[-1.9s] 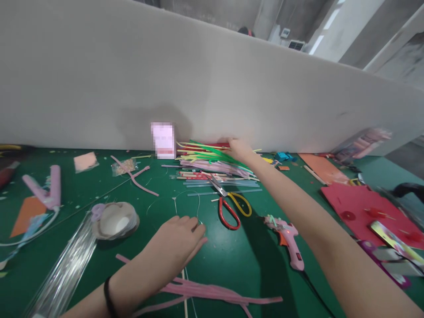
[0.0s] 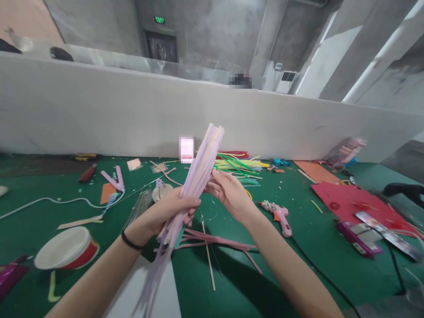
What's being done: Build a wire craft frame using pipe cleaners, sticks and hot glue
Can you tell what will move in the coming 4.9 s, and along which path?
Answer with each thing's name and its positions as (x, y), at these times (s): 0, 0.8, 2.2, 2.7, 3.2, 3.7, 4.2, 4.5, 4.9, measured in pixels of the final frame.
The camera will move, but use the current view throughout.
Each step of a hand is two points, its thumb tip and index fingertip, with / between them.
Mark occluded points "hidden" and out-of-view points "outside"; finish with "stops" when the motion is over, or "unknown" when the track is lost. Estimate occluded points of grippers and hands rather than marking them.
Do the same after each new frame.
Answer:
thick lavender pastel pipe cleaner bundle: (192, 187) (202, 201) (188, 203) (211, 185) (225, 167) stops
loose green and yellow pipe cleaners: (231, 163) (231, 163) (223, 159) (223, 160) (217, 156) stops
left hand: (203, 200)/(200, 200) (186, 207)/(190, 196) (187, 204)/(198, 201) (217, 184)/(222, 186) (230, 174)/(231, 169) (235, 179)/(231, 170) (239, 176)/(230, 168) stops
right hand: (213, 169)/(209, 171) (210, 212)/(207, 195) (231, 167)/(232, 156) (233, 173)/(230, 160) (235, 161)/(233, 161) (234, 168)/(233, 159) (229, 162)/(225, 159) (229, 155)/(228, 151) (233, 149)/(229, 150)

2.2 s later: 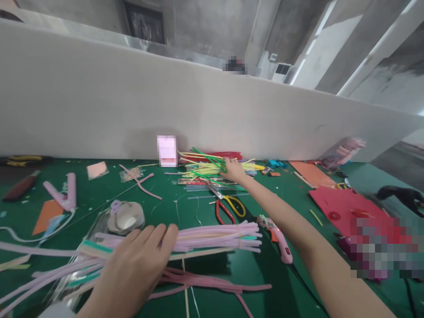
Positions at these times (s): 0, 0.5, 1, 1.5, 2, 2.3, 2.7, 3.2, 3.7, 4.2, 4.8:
thick lavender pastel pipe cleaner bundle: (156, 243) (199, 200) (218, 171) (216, 173) stops
loose green and yellow pipe cleaners: (212, 166) (211, 169) (202, 166) (202, 166) (202, 166) (202, 166) (202, 166) (202, 166) (202, 166) (202, 166) hidden
mixed pastel and teal pipe cleaner bunch: hidden hidden (222, 161) (222, 161) (223, 160) (226, 155) (227, 153) (229, 165) (235, 143) (247, 133) (267, 133)
small bunch of pink pipe cleaners: hidden hidden hidden hidden hidden hidden hidden hidden (217, 160) (216, 162) (235, 174)
left hand: (155, 246)/(173, 235) (202, 207)/(208, 208) (220, 184)/(221, 177) (227, 189)/(221, 176) (230, 185)/(221, 174) (230, 185)/(221, 177) (230, 186)/(221, 174) (228, 188)/(221, 177) (229, 187)/(221, 176) (221, 171)/(222, 164) (235, 176)/(231, 177)
right hand: (222, 173)/(223, 160) (225, 180)/(221, 164) (227, 166)/(225, 165) (225, 173)/(224, 163) (220, 167)/(215, 162) (219, 159)/(219, 154) (224, 151)/(220, 152) (226, 171)/(221, 164) (232, 149)/(228, 146) (242, 141)/(240, 141) (259, 139)/(258, 136)

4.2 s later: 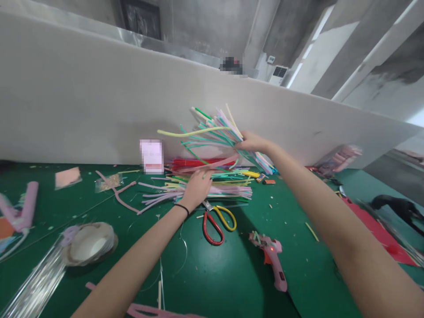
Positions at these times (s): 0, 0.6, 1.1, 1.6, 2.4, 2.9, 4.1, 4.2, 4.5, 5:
mixed pastel and teal pipe cleaner bunch: (241, 140) (263, 141) (208, 183) (213, 187) stops
small bunch of pink pipe cleaners: (207, 170) (226, 188) (173, 305) (158, 295) stops
red and multicolor pipe cleaner bundle: (202, 163) (202, 163) (202, 163) (205, 167) (230, 145) (230, 154) (238, 151) (239, 151) (240, 152) (240, 154)
left hand: (212, 181)/(214, 173) (225, 191)/(222, 190) (188, 292)/(187, 286) (209, 188)/(203, 186) (197, 167)/(195, 165) (208, 157)/(206, 157) (192, 169)/(191, 169) (191, 167)/(190, 165) (192, 174)/(193, 168) (192, 171)/(194, 169)
right hand: (236, 148)/(233, 148) (253, 146)/(253, 143) (200, 182)/(203, 176) (197, 173)/(198, 167) (222, 150)/(223, 146) (223, 162)/(219, 157) (232, 159)/(230, 154) (233, 158)/(232, 154) (234, 159)/(233, 156) (233, 162)/(232, 156)

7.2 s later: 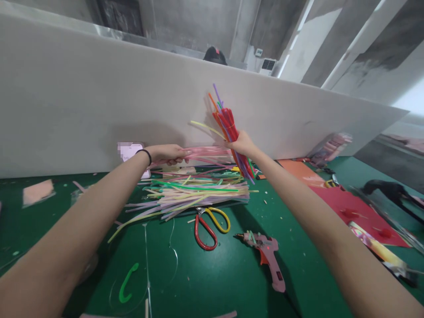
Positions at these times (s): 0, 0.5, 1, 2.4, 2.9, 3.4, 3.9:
red and multicolor pipe cleaner bundle: (235, 141) (244, 134) (225, 142) (220, 165) hidden hidden outside
larger bunch of pink pipe cleaners: (192, 155) (175, 149) hidden hidden hidden hidden hidden
left hand: (195, 154)/(187, 164) (180, 161)/(162, 160) unknown
right hand: (225, 145)/(226, 140) (234, 135)/(235, 130) (216, 148)/(218, 143) (194, 176)/(189, 166) unknown

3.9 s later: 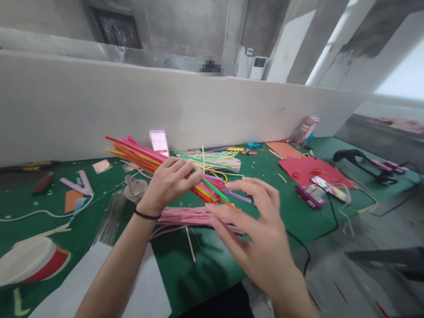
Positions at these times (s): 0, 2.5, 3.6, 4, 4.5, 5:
red and multicolor pipe cleaner bundle: (171, 168) hidden (135, 212) stops
right hand: (224, 219)/(216, 213) (235, 222)/(231, 217) (186, 215)/(186, 208) (184, 217)/(184, 210) (178, 214)/(177, 212) (176, 216)/(174, 214)

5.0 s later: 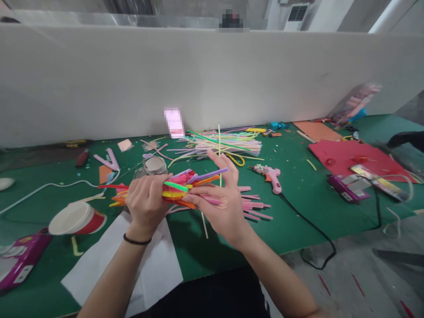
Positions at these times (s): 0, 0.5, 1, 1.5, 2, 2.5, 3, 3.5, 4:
red and multicolor pipe cleaner bundle: (152, 190) (153, 192) (152, 190) (140, 191) (135, 189) (131, 188) (144, 191) (145, 191) (142, 195)
few deep pink pipe cleaners: hidden (165, 192) (189, 186) (262, 168) (213, 194) (215, 196) hidden hidden hidden
single pink pipe cleaner: hidden hidden hidden hidden hidden hidden hidden (169, 201) (287, 190)
left hand: (176, 184)/(172, 179) (173, 182)/(170, 182) (169, 179)/(168, 180) (158, 179)/(157, 177) unknown
right hand: (187, 197)/(186, 195) (202, 194)/(200, 197) (230, 182)/(230, 184) (329, 158)/(327, 163) (257, 197)/(255, 200) (260, 201)/(267, 194) (177, 212)/(179, 203) (202, 200)/(197, 201) (356, 190)/(373, 204)

